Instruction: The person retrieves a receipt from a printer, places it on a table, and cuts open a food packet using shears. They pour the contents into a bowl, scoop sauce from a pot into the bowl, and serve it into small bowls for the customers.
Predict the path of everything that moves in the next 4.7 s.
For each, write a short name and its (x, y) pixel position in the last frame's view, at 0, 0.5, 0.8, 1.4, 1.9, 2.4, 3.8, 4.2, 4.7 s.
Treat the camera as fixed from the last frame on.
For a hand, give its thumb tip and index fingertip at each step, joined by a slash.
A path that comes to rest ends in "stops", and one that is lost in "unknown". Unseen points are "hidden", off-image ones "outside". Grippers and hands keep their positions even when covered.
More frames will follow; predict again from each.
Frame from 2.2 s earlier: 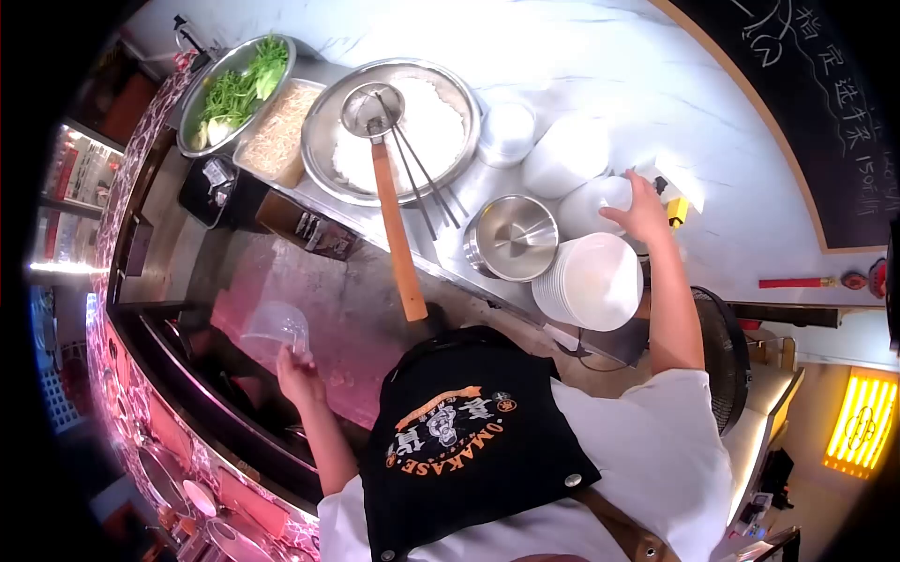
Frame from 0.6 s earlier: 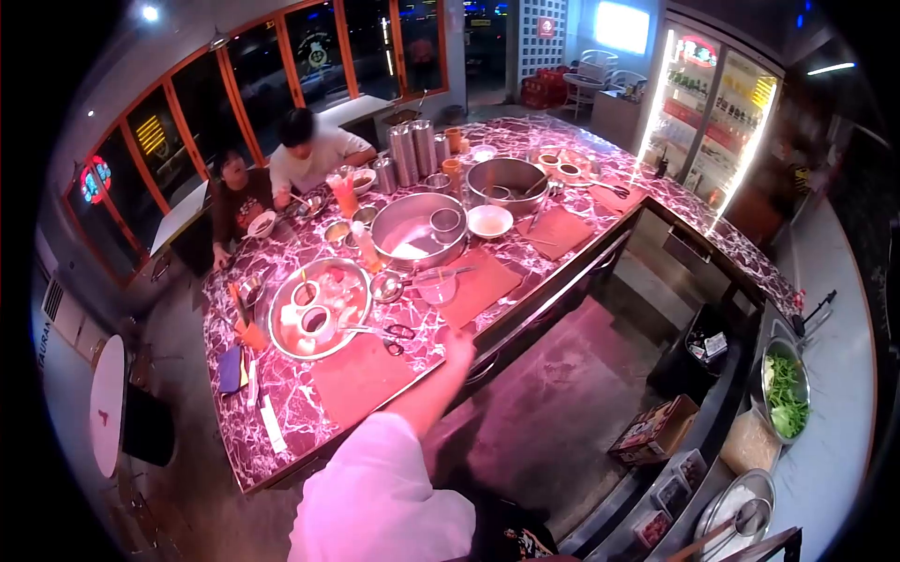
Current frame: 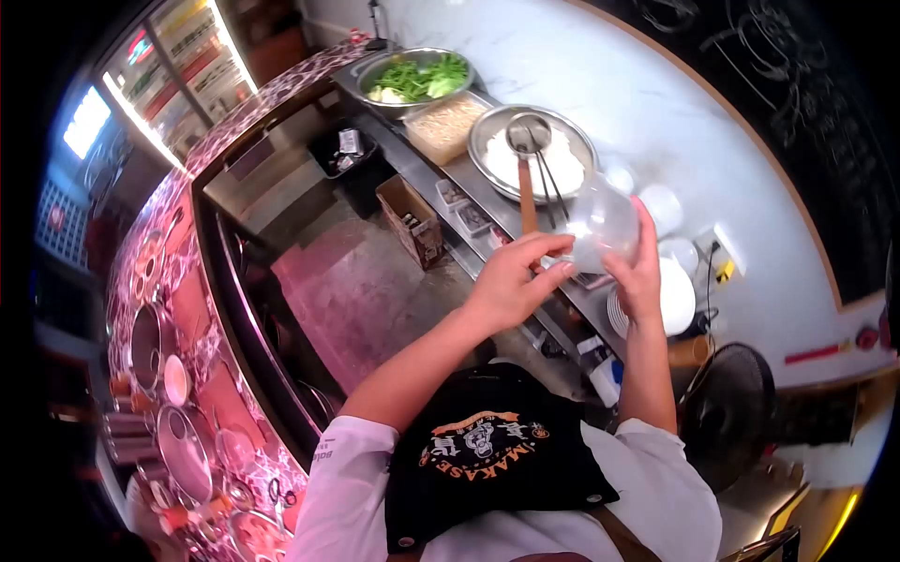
clear plastic container: (602, 225) (644, 277) (696, 271) (684, 254) (520, 295) (315, 522) outside stops
clear plastic container: hidden hidden hidden (684, 256) (527, 288) (320, 492) (294, 525) stops
long metal ladle: (231, 473) (231, 473) (231, 473) (231, 473) (231, 473) (231, 473) (230, 470) (219, 536) outside
left hand: (566, 270)/(568, 247) (610, 306)/(614, 300) (662, 283)/(668, 267) (573, 279)/(572, 265) (475, 328)/(469, 310) (321, 521)/(315, 514) (347, 560)/(347, 550) outside outside
right hand: (604, 256)/(633, 199) (636, 310)/(669, 259) (689, 290)/(725, 258) (691, 258)/(710, 232) (541, 308)/(537, 233) (302, 507)/(283, 486) (211, 440)/(209, 442) (217, 507)/(215, 511) outside

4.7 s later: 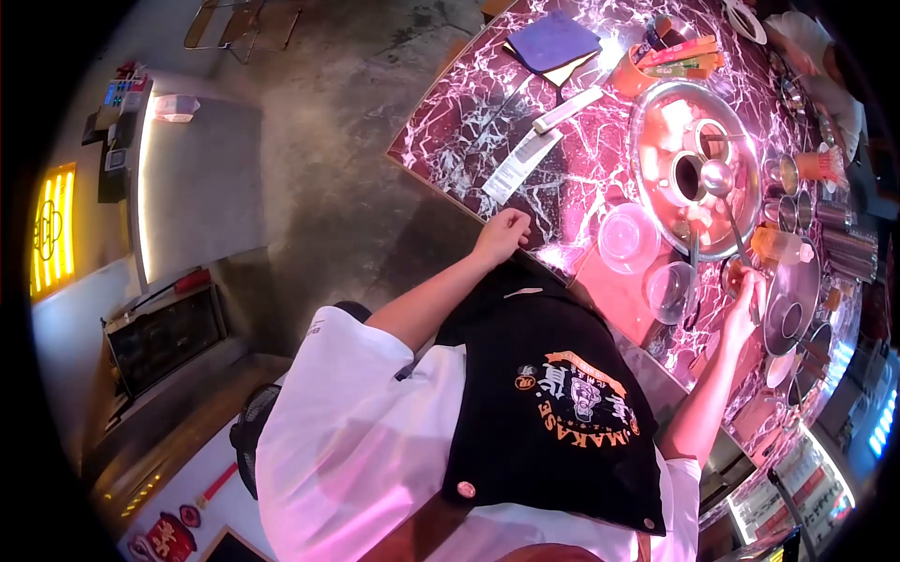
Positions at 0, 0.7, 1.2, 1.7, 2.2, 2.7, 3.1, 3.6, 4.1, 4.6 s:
long metal ladle: (730, 214) (732, 221) (737, 222) (743, 197) (746, 181) (752, 173) (753, 173) (759, 170) (773, 189) (773, 168)
left hand: (528, 218)/(529, 223) (524, 181)/(523, 172) (530, 161)/(521, 145) (478, 206)/(476, 204) (475, 239)/(474, 235) (583, 240)/(581, 238) (614, 236)/(606, 241) (618, 231)/(605, 227) (725, 129)/(723, 104) (717, 131)/(714, 133)
right hand: (750, 274)/(742, 272) (748, 288)/(748, 273) (752, 298)/(752, 283) (761, 258)/(762, 244) (748, 200)/(746, 189) (745, 185)/(743, 173) (755, 174)/(752, 167) (753, 179)/(751, 176) (743, 220)/(747, 198) (769, 164)/(765, 175)

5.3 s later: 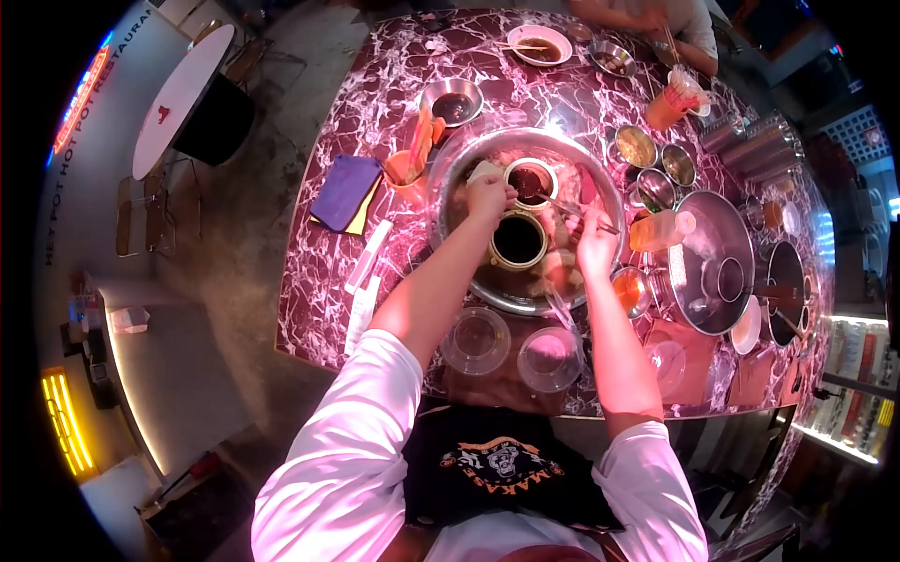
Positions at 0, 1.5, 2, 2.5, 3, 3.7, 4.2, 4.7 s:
clear plastic container: (475, 340) (473, 313) (470, 289) (475, 298) (473, 291) (480, 278) (483, 275) (485, 271)
long metal ladle: (558, 202) (492, 366) (551, 253) (546, 179) (552, 187) (561, 213) (562, 195) (556, 187)
left hand: (504, 182)/(507, 180) (443, 327)/(438, 340) (439, 306)/(443, 313) (445, 311)/(447, 318) (442, 303)/(445, 311) (450, 292)/(453, 298) (452, 287)/(455, 295) (454, 283)/(458, 291)
right hand: (590, 212)/(581, 212) (548, 418)/(542, 408) (597, 295)/(591, 285) (551, 151)/(570, 160) (564, 169)/(573, 177) (593, 220)/(585, 220) (584, 183)/(572, 193) (578, 175)/(578, 193)

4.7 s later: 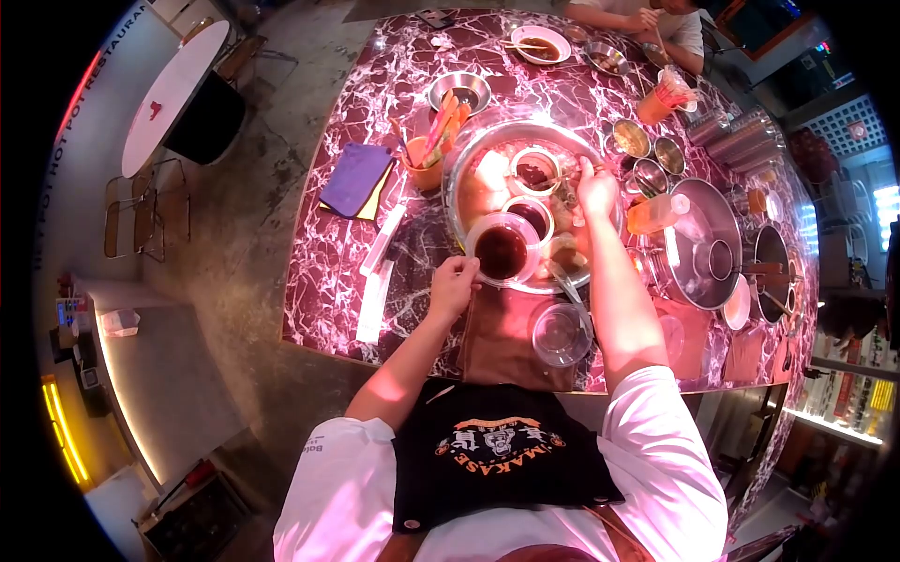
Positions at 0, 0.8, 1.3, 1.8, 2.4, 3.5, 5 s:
clear plastic container: (501, 250) (504, 237) (515, 229) (526, 250) (478, 284) (438, 299) (438, 299)
long metal ladle: (562, 173) (566, 195) (581, 206) (566, 281) (714, 297) (601, 275) (464, 341)
left hand: (474, 260)/(477, 268) (479, 246)/(482, 258) (491, 236)/(494, 248) (500, 266)/(503, 274) (451, 303)/(456, 311) (405, 358)/(412, 364) (364, 401)/(366, 404)
right hand: (583, 162)/(582, 179) (600, 208)/(593, 208) (651, 240)/(643, 238) (653, 320)/(632, 317) (728, 327)/(727, 320) (634, 294)/(630, 288) (520, 383)/(515, 373)

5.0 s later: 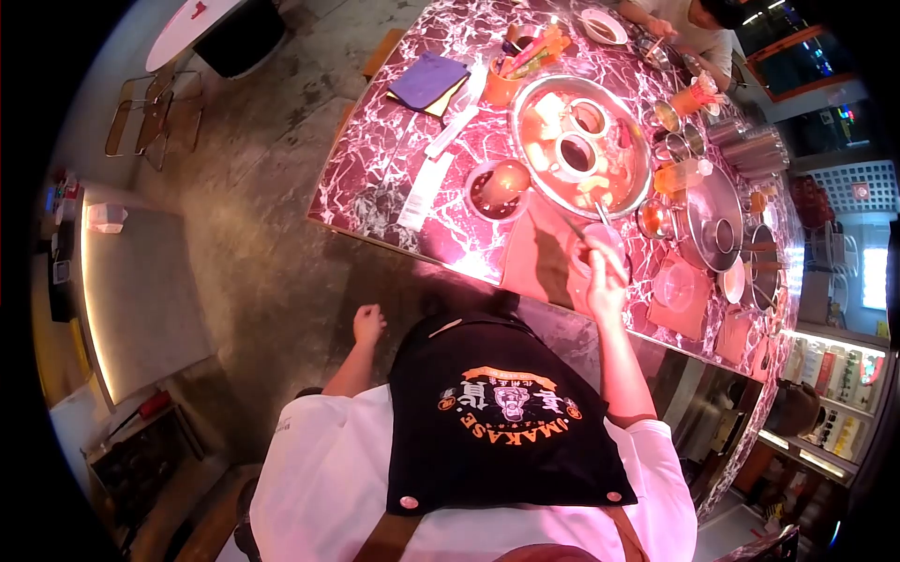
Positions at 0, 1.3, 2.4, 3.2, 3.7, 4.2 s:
long metal ladle: (546, 207) (646, 208) (648, 209) (643, 209) (570, 204) (646, 213)
left hand: (377, 304)/(378, 309) (394, 329)/(394, 331) (398, 327)/(399, 330) (400, 330)/(402, 335) (383, 310)/(384, 313) (391, 328)/(391, 332)
right hand: (593, 253)/(588, 244) (684, 241)/(678, 235) (670, 240)/(667, 232) (682, 242)/(676, 236) (637, 238)/(628, 231) (663, 251)/(658, 245)

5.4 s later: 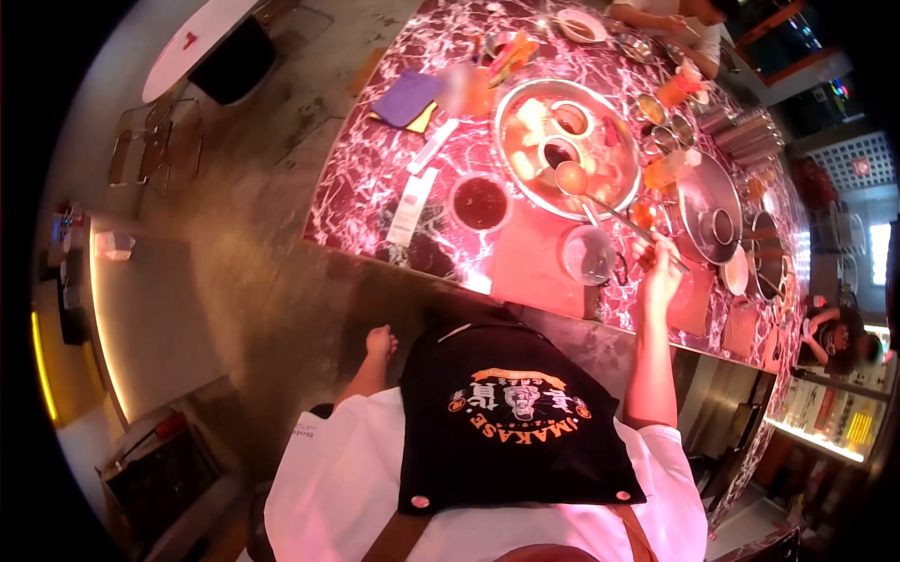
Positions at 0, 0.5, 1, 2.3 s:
long metal ladle: (607, 209) (530, 219) (657, 252) hidden
left hand: (388, 325)/(389, 328) (374, 327)/(375, 330) (424, 313)/(423, 320) (509, 372)/(506, 374)
right hand: (664, 242)/(656, 235) (570, 268)/(564, 258) (646, 304)/(647, 290) outside

